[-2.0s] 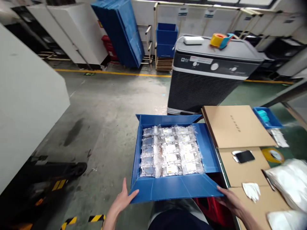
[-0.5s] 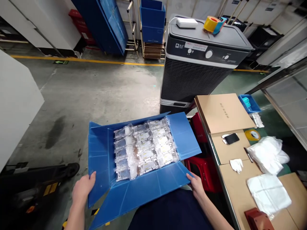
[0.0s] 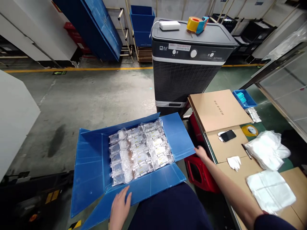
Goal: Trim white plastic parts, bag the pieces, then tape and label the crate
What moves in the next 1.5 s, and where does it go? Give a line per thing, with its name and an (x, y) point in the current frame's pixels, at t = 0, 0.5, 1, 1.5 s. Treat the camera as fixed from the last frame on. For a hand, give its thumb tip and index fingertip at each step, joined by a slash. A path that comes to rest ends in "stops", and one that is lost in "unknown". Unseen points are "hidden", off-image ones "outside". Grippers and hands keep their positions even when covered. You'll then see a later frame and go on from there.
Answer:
blue corrugated plastic crate: (137, 160) (142, 153) stops
brown printed cardboard sheet: (220, 109) (220, 108) (222, 108) (225, 106)
left hand: (128, 193)/(128, 187) (139, 181)/(137, 180) (145, 171)/(144, 167) (169, 150)/(168, 148)

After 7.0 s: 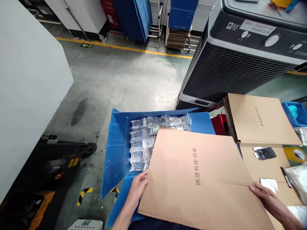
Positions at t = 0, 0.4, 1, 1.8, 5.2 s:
blue corrugated plastic crate: (139, 153) (139, 153) (165, 144) (149, 150) (165, 144)
brown printed cardboard sheet: (199, 179) (156, 141) (162, 143) (157, 140) hidden
left hand: (149, 180)/(152, 170) (134, 154)/(122, 148) (163, 130)/(161, 123) (145, 126)/(144, 117) (167, 145)/(160, 137)
right hand: (250, 186)/(245, 183) (191, 142)/(188, 140) (214, 134)/(216, 135) (169, 137)/(169, 134) unknown

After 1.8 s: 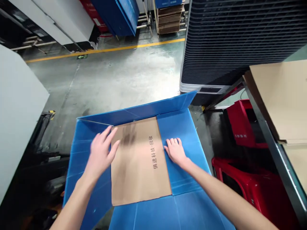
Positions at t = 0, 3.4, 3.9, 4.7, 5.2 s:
blue corrugated plastic crate: (141, 166) (164, 155) (159, 154) (147, 158) (144, 153)
left hand: (119, 141)/(117, 128) (165, 157)/(156, 146) (167, 155)/(158, 145) stops

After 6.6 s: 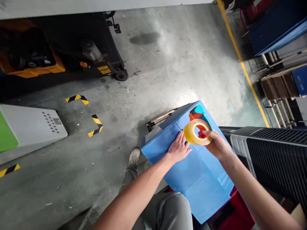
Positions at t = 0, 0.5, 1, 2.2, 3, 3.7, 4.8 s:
blue corrugated plastic crate: (192, 160) (189, 155) (187, 158) (206, 154) (203, 158) (203, 156) (213, 157)
blue and orange tape dispenser with yellow tape: (198, 127) (169, 116) hidden (234, 170) (221, 177) (223, 176) (239, 204)
left hand: (192, 150)/(190, 138) (191, 151)/(190, 138) (190, 151)/(189, 138) (186, 139)/(189, 125) (204, 174)/(207, 155) (203, 170)/(207, 154) (225, 200)/(226, 187)
right hand: (202, 131)/(199, 125) (158, 114)/(164, 111) unknown

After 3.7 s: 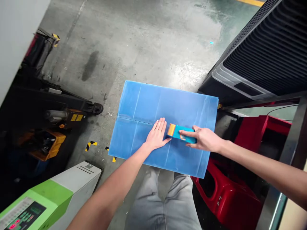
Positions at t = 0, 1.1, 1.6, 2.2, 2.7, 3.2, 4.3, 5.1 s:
blue corrugated plastic crate: (164, 127) (170, 122) (164, 123) (181, 119) (172, 122) (166, 128) (140, 131) (124, 140)
blue and orange tape dispenser with yellow tape: (181, 134) (238, 143) (221, 138) (223, 140) (233, 126) (192, 136) (95, 111) (102, 116)
left hand: (171, 139)/(166, 122) (216, 149)/(214, 135) (210, 149)/(209, 139) (215, 167)/(209, 162) (180, 161)/(177, 158) (111, 161)/(114, 159) (105, 142)/(111, 140) (104, 143)/(105, 141)
right hand: (189, 145)/(181, 132) (250, 152)/(239, 144) (227, 148)/(219, 139) (229, 138)/(224, 137) (234, 129)/(233, 128) (202, 145)/(199, 136) (90, 112)/(93, 103) (101, 118)/(102, 112)

